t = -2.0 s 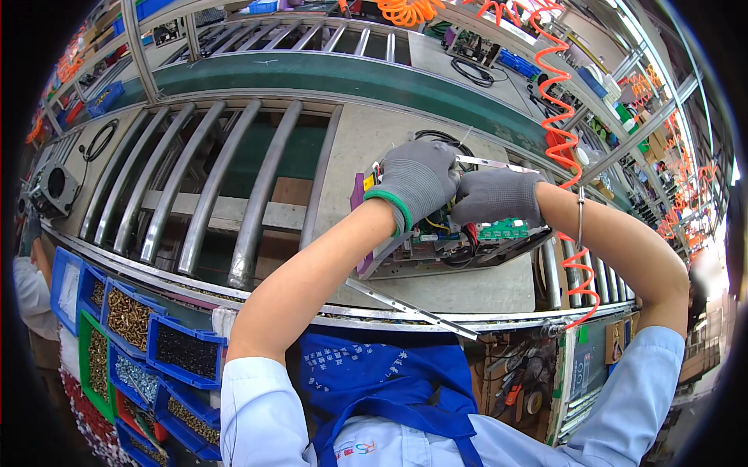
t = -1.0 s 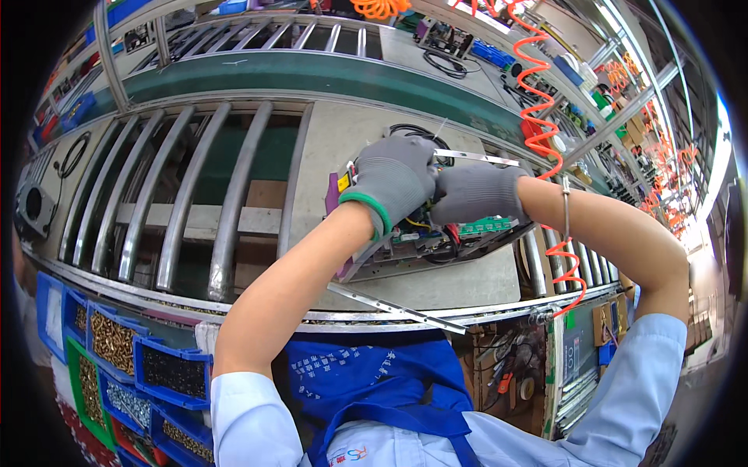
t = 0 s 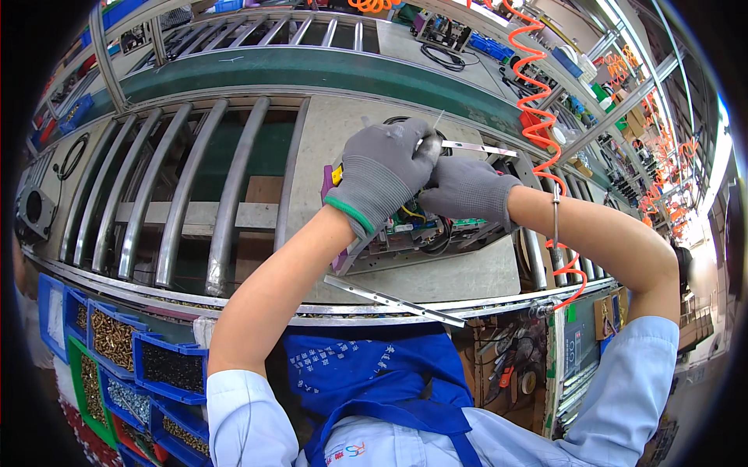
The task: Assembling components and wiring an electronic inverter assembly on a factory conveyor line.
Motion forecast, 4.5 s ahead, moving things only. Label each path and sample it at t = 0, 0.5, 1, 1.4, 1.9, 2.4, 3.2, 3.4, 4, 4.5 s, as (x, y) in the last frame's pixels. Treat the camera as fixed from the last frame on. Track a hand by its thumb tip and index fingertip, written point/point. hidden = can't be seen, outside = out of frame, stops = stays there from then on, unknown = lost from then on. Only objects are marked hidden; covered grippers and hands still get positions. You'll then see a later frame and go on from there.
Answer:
open inverter chassis with green circuit board: (423, 219) (423, 219) (405, 195) (402, 191) (403, 196) (411, 193) (415, 204) (419, 199) stops
left hand: (432, 144)/(425, 140) (425, 279)/(425, 272) (445, 213)/(434, 204) (452, 222)/(437, 212) (445, 221)/(428, 207) (455, 218)/(438, 208) (422, 241)/(408, 227) (413, 264)/(396, 236) (353, 265)/(339, 254) (350, 251)/(340, 252)
right hand: (428, 197)/(442, 193) (427, 197)/(447, 201) (428, 207)/(448, 210) (433, 211)/(449, 215) (425, 214)/(444, 215) (432, 210)/(447, 210) (432, 198)/(437, 201) (483, 222)/(472, 216) (370, 269)/(360, 264) (329, 245)/(323, 238)

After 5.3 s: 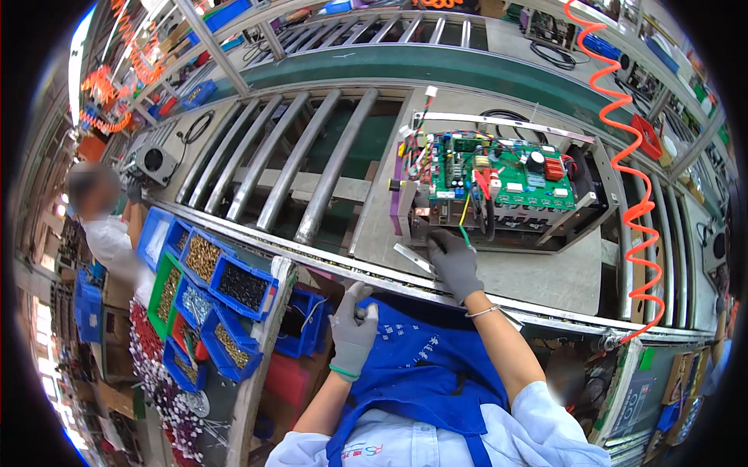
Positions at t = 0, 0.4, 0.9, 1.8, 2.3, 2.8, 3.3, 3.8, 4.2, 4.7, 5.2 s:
pneumatic screwdriver with orange coiled hose: (610, 341) hidden hidden (557, 339) (474, 355) (485, 355) (487, 344) (465, 330) (460, 335) (429, 320) (393, 309)
small screw: hidden hidden hidden hidden (420, 286) (441, 272) (462, 258) (445, 247) (438, 246) (397, 236) (374, 229)
left hand: (371, 308)/(362, 284) (355, 317)/(342, 295) (235, 342)/(226, 329) (388, 279)/(393, 271) (410, 270)/(421, 275) (431, 270)/(433, 270) (431, 234)/(428, 238) (421, 240)/(415, 235) (404, 232)/(399, 229) (381, 227)/(372, 224) (361, 225)/(353, 221)
right hand: (432, 242)/(433, 235) (493, 290)/(483, 280) (581, 305)/(568, 309) (583, 360)/(563, 327) (502, 386)/(467, 352) (513, 380)/(475, 354) (516, 362)/(479, 339) (488, 343)/(459, 322) (487, 346)/(453, 327) (443, 335)/(420, 316) (389, 326)/(388, 303)

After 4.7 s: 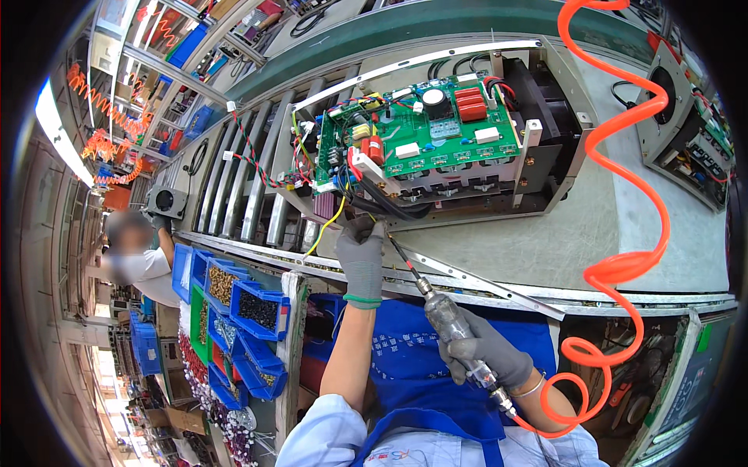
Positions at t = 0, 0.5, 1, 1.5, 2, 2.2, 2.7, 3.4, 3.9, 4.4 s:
long perforated metal strip: (485, 286) (485, 286) (485, 286) (485, 286) (485, 286) (485, 286) (485, 286) (485, 286) (516, 295) (473, 288)
pneumatic screwdriver with orange coiled hose: (449, 322) (410, 312) (382, 303) (361, 303) (361, 303) (365, 301) (415, 325) (666, 240) (644, 236) (647, 235)
small screw: (389, 236) (368, 230) hidden hidden hidden hidden hidden hidden hidden hidden
left hand: (380, 222)/(372, 220) (361, 223)/(353, 220) (352, 220)/(345, 214) (340, 215)/(332, 214) (354, 215)/(345, 213) (361, 216)/(354, 216) (367, 207)/(357, 207) (457, 269)/(455, 253) (461, 298)/(463, 292) (378, 266)/(374, 241)
right hand: (453, 351)/(434, 322) (396, 341)/(399, 309) (362, 328)/(376, 293) (340, 323)/(352, 304) (339, 320)/(351, 303) (341, 321)/(352, 301) (392, 351)/(401, 337) (663, 217)/(665, 225) (645, 221)/(666, 214) (598, 285)/(609, 267)

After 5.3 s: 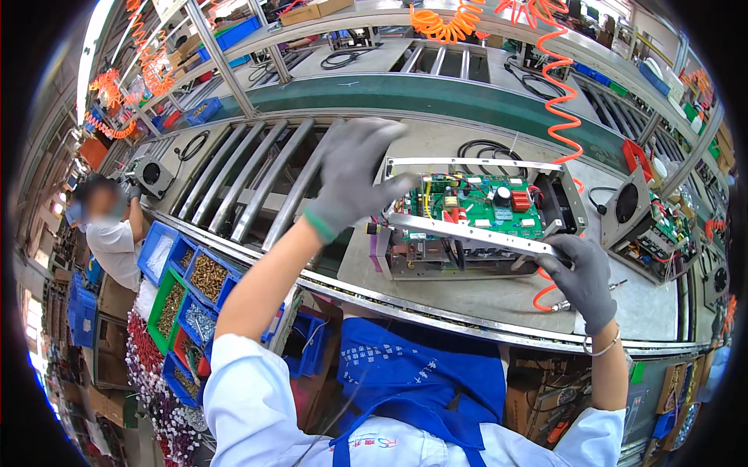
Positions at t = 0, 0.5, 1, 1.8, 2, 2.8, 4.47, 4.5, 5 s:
long perforated metal strip: (473, 235) (537, 241) (504, 218) (479, 218) (483, 218) (483, 218) (477, 216) (476, 214) (478, 201)
left hand: (406, 182)/(395, 145) (441, 214)/(448, 185) (444, 165)/(441, 151) (553, 221)/(547, 207) (547, 224)/(542, 209) (544, 225)/(536, 216) stops
right hand: (544, 262)/(552, 250) (517, 265)/(506, 244) (470, 221)/(470, 201) (473, 286)/(469, 273) (480, 298)/(475, 285) (563, 226)/(572, 207) (561, 242)/(578, 210) (561, 243)/(578, 210) (568, 223)/(570, 209)

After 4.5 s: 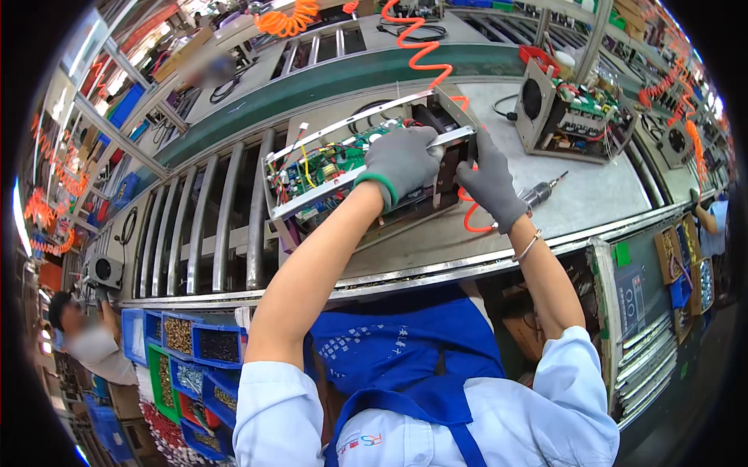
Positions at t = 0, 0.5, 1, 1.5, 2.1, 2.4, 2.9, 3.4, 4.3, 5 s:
long perforated metal strip: (366, 173) (372, 160) (359, 158) (363, 174) (363, 174) (363, 174) (363, 174) (363, 174) (353, 179) (354, 183)
brass screw: hidden hidden hidden hidden hidden hidden (346, 276) (432, 159) (423, 159) hidden
left hand: (437, 149)/(430, 146) (439, 155)/(437, 146) (415, 161)/(407, 139) (189, 347)/(184, 335) (188, 345)/(185, 343) (173, 339)/(174, 335) (337, 276)/(343, 266) (357, 227)/(388, 230) (416, 170)/(403, 160) (416, 173)/(405, 162)
right hand: (466, 163)/(471, 124) (468, 141)/(466, 128) (470, 135)/(468, 128) (473, 187)/(481, 159) (441, 214)/(435, 185) (417, 226)/(406, 206) (352, 287)/(348, 271) (435, 169)/(435, 163) (428, 167)/(427, 164) (422, 165)/(426, 172)

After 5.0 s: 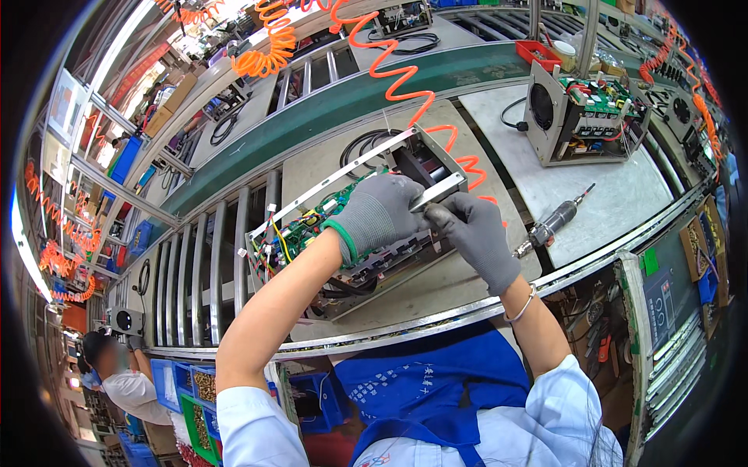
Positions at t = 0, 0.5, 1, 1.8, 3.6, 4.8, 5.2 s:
long perforated metal strip: (362, 229) (385, 214) (385, 214) (377, 220) (351, 239) stops
pneumatic screwdriver with orange coiled hose: (554, 223) (554, 223) (554, 223) (554, 223) (615, 246) (452, 437) (475, 424)
left hand: (425, 221)/(412, 208) (360, 251)/(376, 209) (364, 320)/(366, 297) (330, 275)/(318, 249) (249, 392)/(250, 388) (377, 341)/(393, 335) (381, 340)/(398, 335)
right hand: (430, 214)/(436, 219) (427, 254)/(430, 254) (382, 328)/(376, 316) (338, 270)/(347, 262) (595, 249)/(603, 229) (458, 431)/(471, 366) (495, 413)/(516, 343)

